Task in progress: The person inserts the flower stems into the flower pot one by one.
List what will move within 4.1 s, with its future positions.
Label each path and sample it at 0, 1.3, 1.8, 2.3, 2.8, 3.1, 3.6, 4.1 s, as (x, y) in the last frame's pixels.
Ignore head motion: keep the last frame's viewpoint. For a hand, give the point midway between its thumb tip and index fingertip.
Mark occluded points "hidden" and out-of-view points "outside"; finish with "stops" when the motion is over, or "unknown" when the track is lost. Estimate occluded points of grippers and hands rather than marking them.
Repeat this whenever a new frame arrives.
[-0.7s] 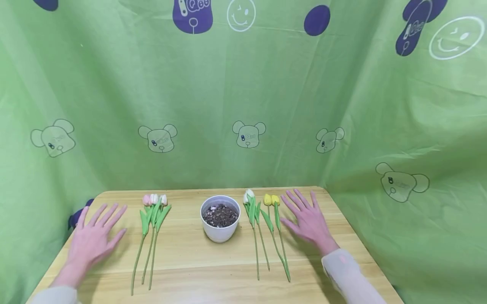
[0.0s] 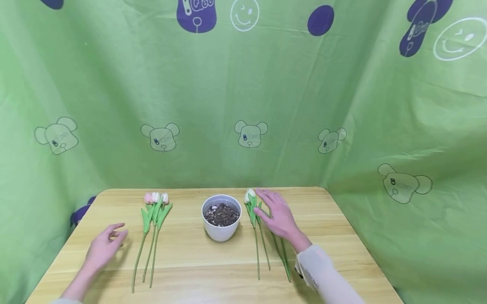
white-pink artificial tulip: (145, 236) (145, 238) (145, 237) (143, 234) (144, 231) (152, 225) (169, 202) (185, 176)
left hand: (140, 225) (157, 237) (158, 239) (155, 237) (156, 235) (162, 226) (182, 206) (198, 188)
right hand: (266, 198) (249, 208) unknown

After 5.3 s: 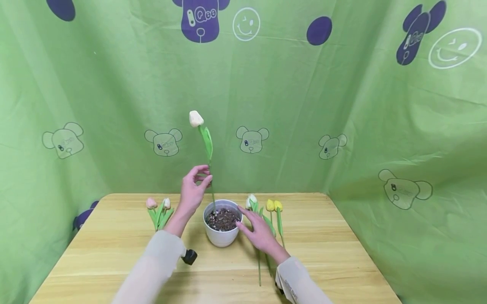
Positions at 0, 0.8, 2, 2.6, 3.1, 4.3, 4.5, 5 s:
white-pink artificial tulip: (210, 163) (218, 171) (221, 175) (221, 175) (224, 177) (226, 179) (226, 178) (223, 176)
left hand: (223, 172) (231, 178) (233, 183) (233, 183) (234, 185) stops

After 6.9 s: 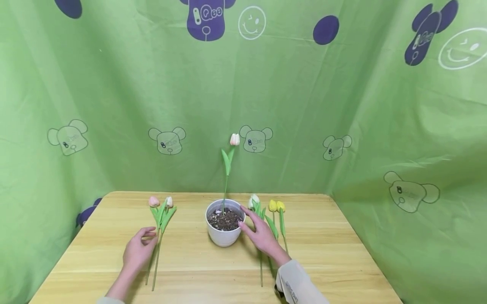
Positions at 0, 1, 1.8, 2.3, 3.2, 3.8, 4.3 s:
pink artificial tulip: (157, 236) (156, 237) (156, 232) (171, 219) (209, 180) (229, 167) (231, 170)
left hand: (170, 231) (168, 239) (168, 234) (183, 223) (220, 196) (242, 181) (246, 181)

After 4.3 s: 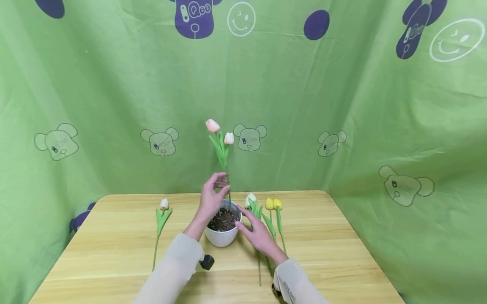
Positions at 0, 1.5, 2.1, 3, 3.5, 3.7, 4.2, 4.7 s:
left hand: (242, 180) (244, 190) (243, 193) (242, 193) stops

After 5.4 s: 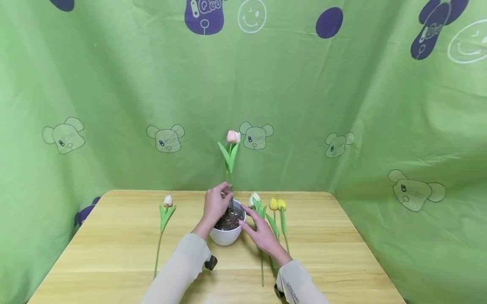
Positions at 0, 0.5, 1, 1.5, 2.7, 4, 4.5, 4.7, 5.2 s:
left hand: (245, 189) (241, 188) (239, 187) (229, 186) (172, 237) (175, 241) (174, 240) (175, 241) (181, 233)

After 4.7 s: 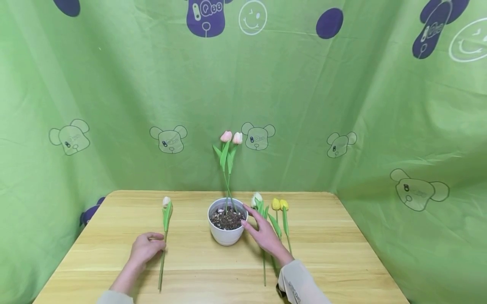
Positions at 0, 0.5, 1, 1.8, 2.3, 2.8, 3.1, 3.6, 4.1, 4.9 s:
cream artificial tulip: (165, 238) (170, 229) (181, 207) (202, 173) (213, 166) (216, 170) (216, 170) (218, 174) (218, 176) (218, 178)
left hand: (177, 240) (183, 232) (194, 214) (216, 180) (226, 173) (228, 177) (228, 177) (231, 181) (231, 184) (232, 188)

